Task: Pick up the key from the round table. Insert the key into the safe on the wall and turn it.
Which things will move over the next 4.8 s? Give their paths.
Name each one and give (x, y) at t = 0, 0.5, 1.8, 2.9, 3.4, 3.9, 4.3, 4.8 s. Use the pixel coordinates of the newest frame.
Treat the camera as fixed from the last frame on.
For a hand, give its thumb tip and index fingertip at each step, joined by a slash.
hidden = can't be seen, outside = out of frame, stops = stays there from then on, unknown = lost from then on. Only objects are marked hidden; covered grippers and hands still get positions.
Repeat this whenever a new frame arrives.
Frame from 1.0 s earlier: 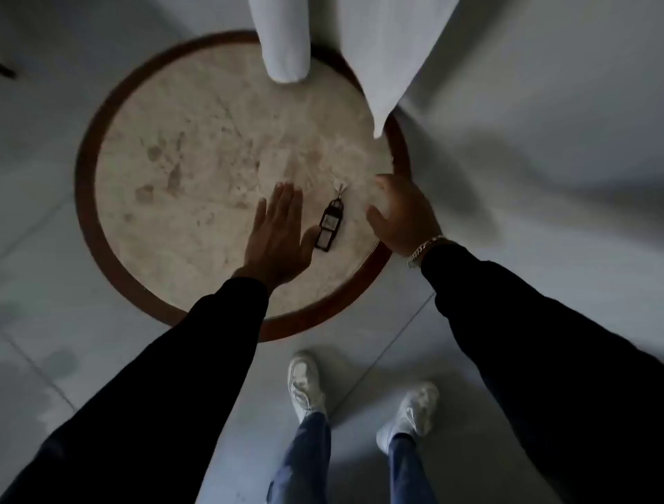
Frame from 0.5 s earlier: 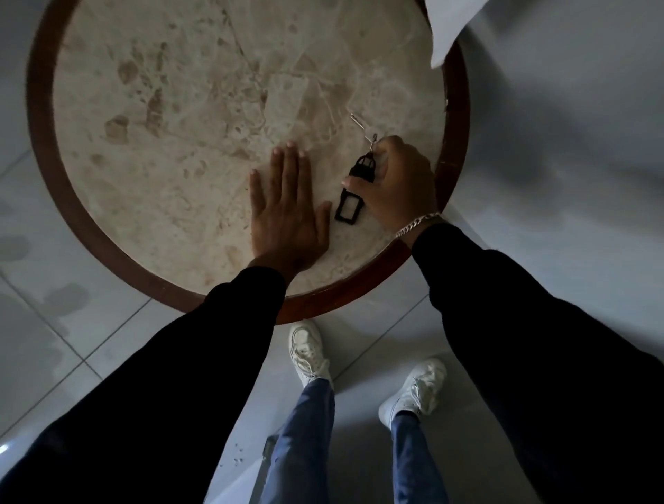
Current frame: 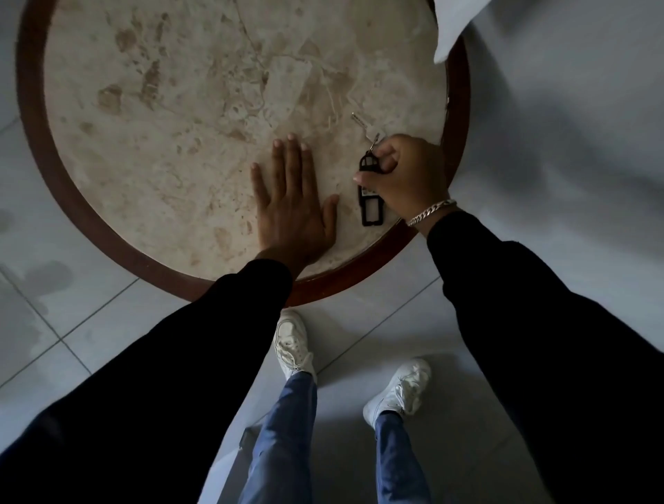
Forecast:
key with black numbered fob: (369, 183) (381, 196) hidden hidden hidden hidden hidden hidden
left hand: (334, 192)/(299, 147) (350, 206)/(318, 158) unknown
right hand: (356, 170)/(373, 158) (378, 175)/(380, 173) unknown

